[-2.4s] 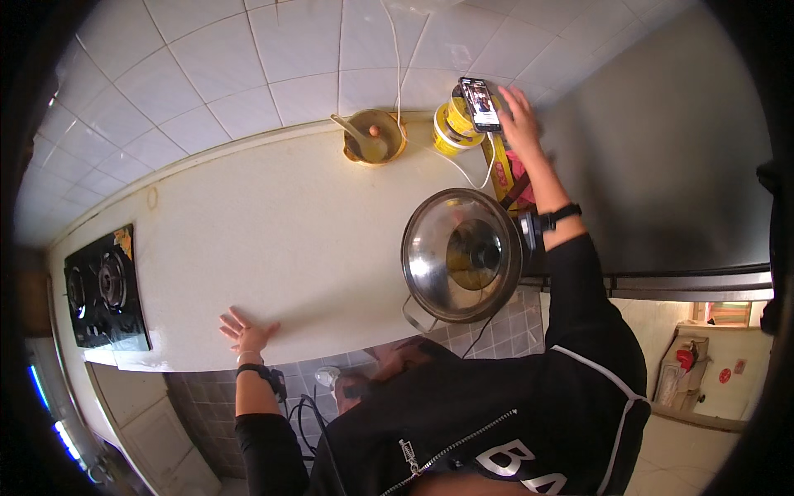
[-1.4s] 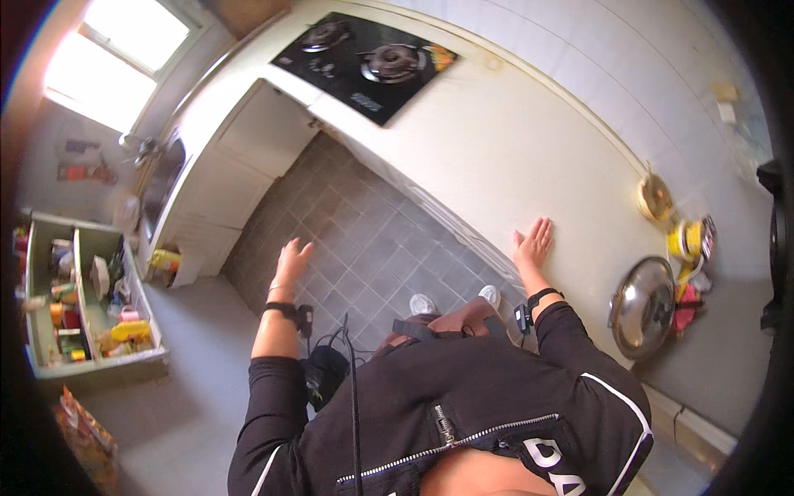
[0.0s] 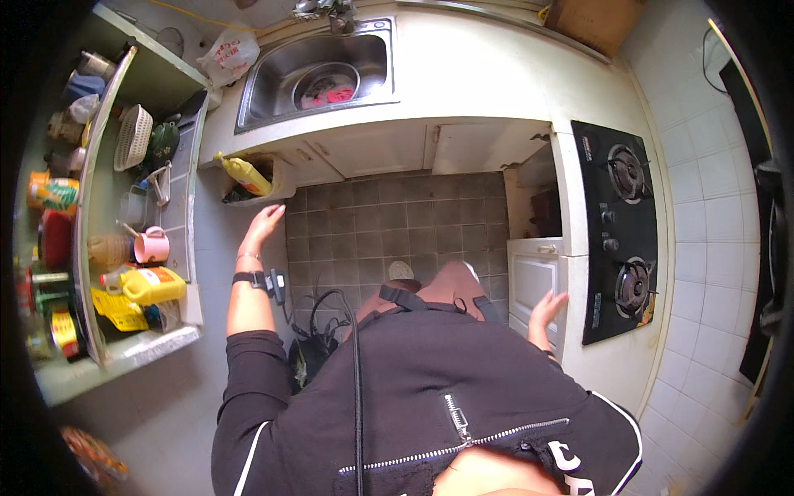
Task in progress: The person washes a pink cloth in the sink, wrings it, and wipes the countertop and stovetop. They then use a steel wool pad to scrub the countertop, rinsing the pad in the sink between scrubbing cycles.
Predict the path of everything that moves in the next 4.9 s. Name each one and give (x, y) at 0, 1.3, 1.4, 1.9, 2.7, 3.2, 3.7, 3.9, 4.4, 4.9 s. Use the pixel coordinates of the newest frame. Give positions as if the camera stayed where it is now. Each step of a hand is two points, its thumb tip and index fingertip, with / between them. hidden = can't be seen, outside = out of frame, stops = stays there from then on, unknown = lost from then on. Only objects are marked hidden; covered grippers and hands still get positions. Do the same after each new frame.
steel wool pad: hidden (345, 100) (347, 91) (350, 97) (308, 119) (357, 119) (363, 120) (407, 103) (405, 97) (382, 25)
left hand: (284, 209)/(279, 206) (284, 124)/(285, 126) (284, 123)/(285, 126) (285, 121)/(284, 125) (280, 120)/(277, 115) (268, 124)/(252, 121) (265, 129)/(252, 123) stops
right hand: (551, 290)/(566, 292) (338, 107)/(345, 102) (340, 108)/(345, 103) (346, 113)/(358, 110) (313, 115)/(315, 113) (366, 120)/(354, 116) (371, 125)/(360, 119) (416, 104)/(405, 101) (412, 103)/(401, 93) (379, 38)/(380, 34)

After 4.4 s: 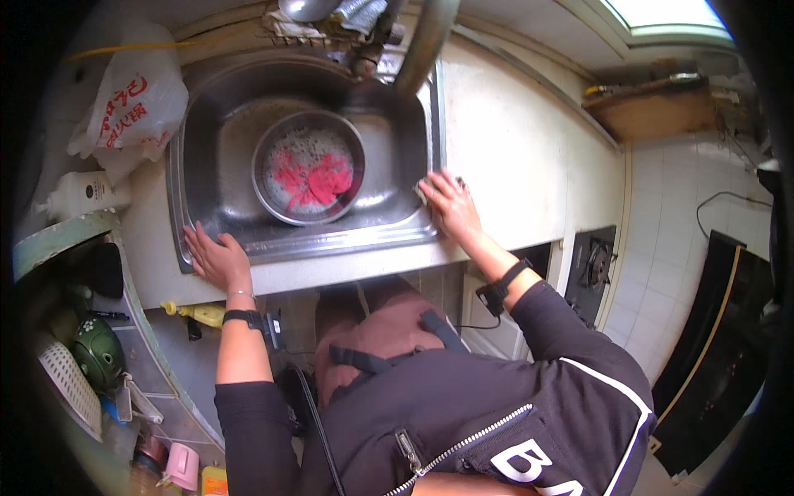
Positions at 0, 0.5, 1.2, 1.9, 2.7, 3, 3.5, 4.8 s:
steel wool pad: (426, 192) (400, 45) (378, 169) (308, 146) hidden hidden (190, 63) (287, 33)
white plastic bag with red print: (133, 105) (133, 105) (133, 105) (133, 105) (133, 105) (133, 109) (126, 123) (126, 123)
left hand: (216, 237)/(194, 223) (219, 240)/(200, 224) (218, 238)/(208, 222) (227, 237)/(218, 222) (233, 235)/(225, 224) stops
right hand: (434, 202)/(422, 185) (392, 69)/(392, 59) (387, 169)/(378, 159) (301, 163)/(290, 152) (207, 100)/(193, 88) (191, 117)/(179, 109) (188, 66)/(183, 58) (278, 47)/(283, 35)

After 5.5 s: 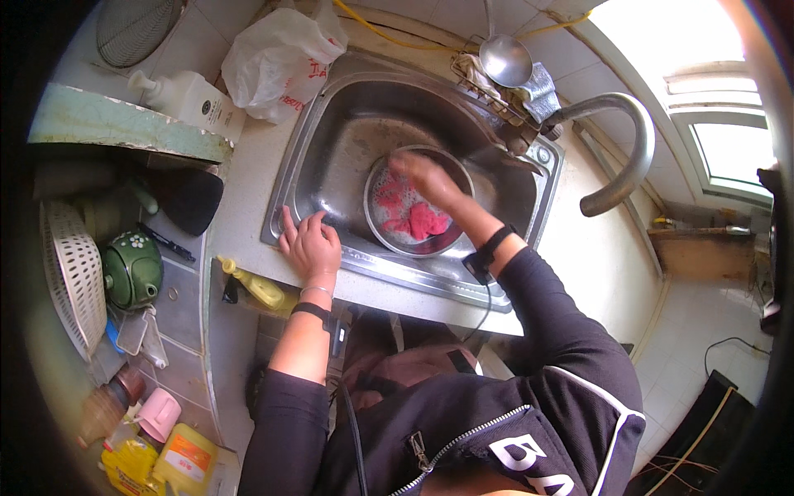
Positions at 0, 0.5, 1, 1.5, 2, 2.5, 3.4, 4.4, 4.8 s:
pink cloth: (416, 213) (416, 213) (416, 213) (416, 213) (416, 213) (416, 213) (416, 213) (463, 234) (487, 236)
steel wool pad: (398, 165) (427, 182) (427, 85) (311, 142) (291, 197) (332, 209) (423, 205) hidden hidden
left hand: (321, 225)/(321, 214) (321, 224)/(321, 214) (324, 226)/(324, 215) (324, 225)/(311, 207) (315, 224)/(290, 200) (317, 218)/(289, 198) (317, 212)/(301, 197) (395, 176)/(401, 183) (445, 218)/(442, 205)
right hand: (409, 178)/(390, 163) (435, 193)/(420, 177) (429, 112)/(420, 84) (329, 157)/(307, 149) (311, 219)/(291, 206) (366, 222)/(343, 216) (422, 228)/(414, 197) (452, 229)/(467, 202) (437, 209)/(425, 192)

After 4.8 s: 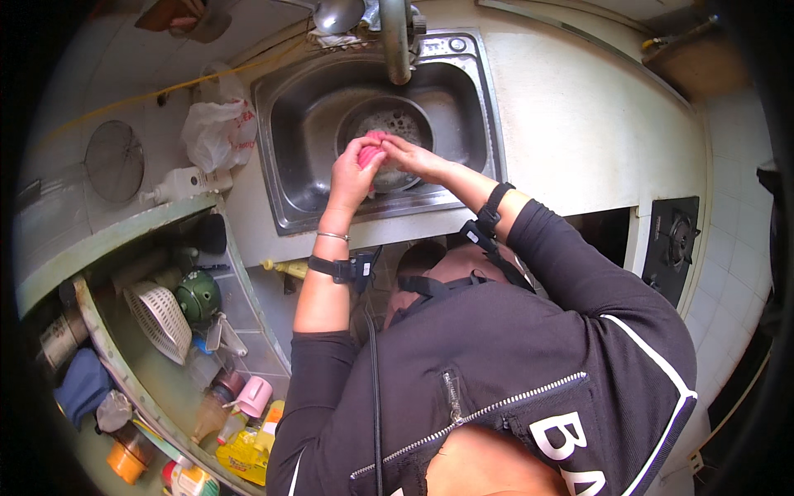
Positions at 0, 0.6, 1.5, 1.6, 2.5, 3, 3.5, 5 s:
pink cloth: (371, 150) (350, 146) (345, 149) (348, 149) (387, 140) (385, 147) (383, 144) (396, 157)
left hand: (382, 150)/(375, 141) (308, 132)/(305, 123) (300, 132)/(296, 117) (305, 130)/(301, 117) (349, 117)/(363, 123) (365, 123)/(384, 131) (349, 124)/(369, 122) (375, 148)/(366, 132)
right hand: (382, 145)/(379, 136) (395, 130)/(381, 147) (372, 142)/(360, 141) (375, 141)/(365, 138) (400, 125)/(408, 112) (376, 124)/(378, 133) (397, 104)/(396, 116) (383, 176)/(382, 171)

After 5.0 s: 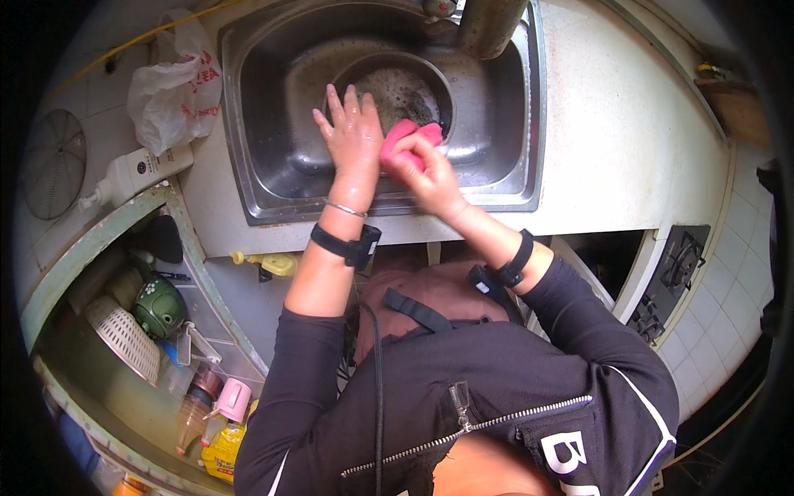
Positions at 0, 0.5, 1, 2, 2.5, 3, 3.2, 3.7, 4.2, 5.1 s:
pink cloth: (408, 141) (399, 140) (409, 122) (399, 86) (397, 103) (373, 149) (380, 115) (382, 113) (370, 125) (342, 96)
left hand: (376, 119)/(366, 97) (419, 138)/(403, 98) (407, 143)/(417, 113) (391, 130)/(400, 94) (362, 124)/(347, 119) (352, 118)/(376, 123) (347, 105)/(362, 100) (377, 114)/(366, 109) (352, 91)/(381, 99) (366, 112)/(372, 104)
right hand: (387, 165)/(387, 156) (358, 167)/(365, 156) (357, 135)/(367, 127) (388, 95)/(395, 89) (392, 112)/(397, 96) (361, 132)/(353, 136) (399, 88)/(393, 89) (407, 126)/(408, 117) (379, 150)/(381, 136) (325, 98)/(346, 54)

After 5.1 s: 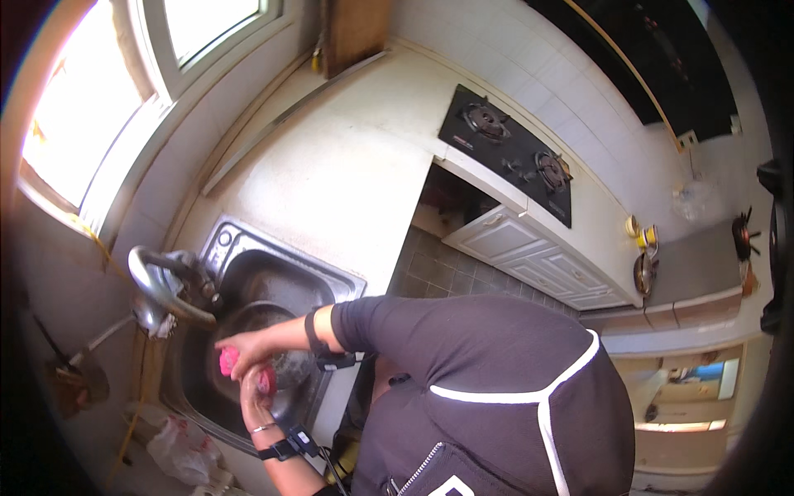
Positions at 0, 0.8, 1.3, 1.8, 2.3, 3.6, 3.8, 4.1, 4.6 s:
pink cloth: (242, 368) (247, 355) (307, 245) (339, 226) (368, 141) (427, 72) (448, 83) (491, 112) (490, 111)
left hand: (257, 361)/(256, 354) (252, 350)/(250, 339) (273, 263)/(260, 258) (308, 246)/(279, 258) (327, 202)/(300, 197) (314, 214)/(291, 206) (312, 214)/(289, 207) (308, 210)/(285, 204) (307, 214)/(282, 208)
right hand: (236, 378)/(219, 349) (236, 340)/(236, 337) (354, 235)/(350, 232) (341, 255)/(320, 241) (373, 150)/(361, 142) (434, 77)/(427, 70) (462, 88)/(454, 82) (503, 117)/(497, 111) (484, 113)/(492, 112)

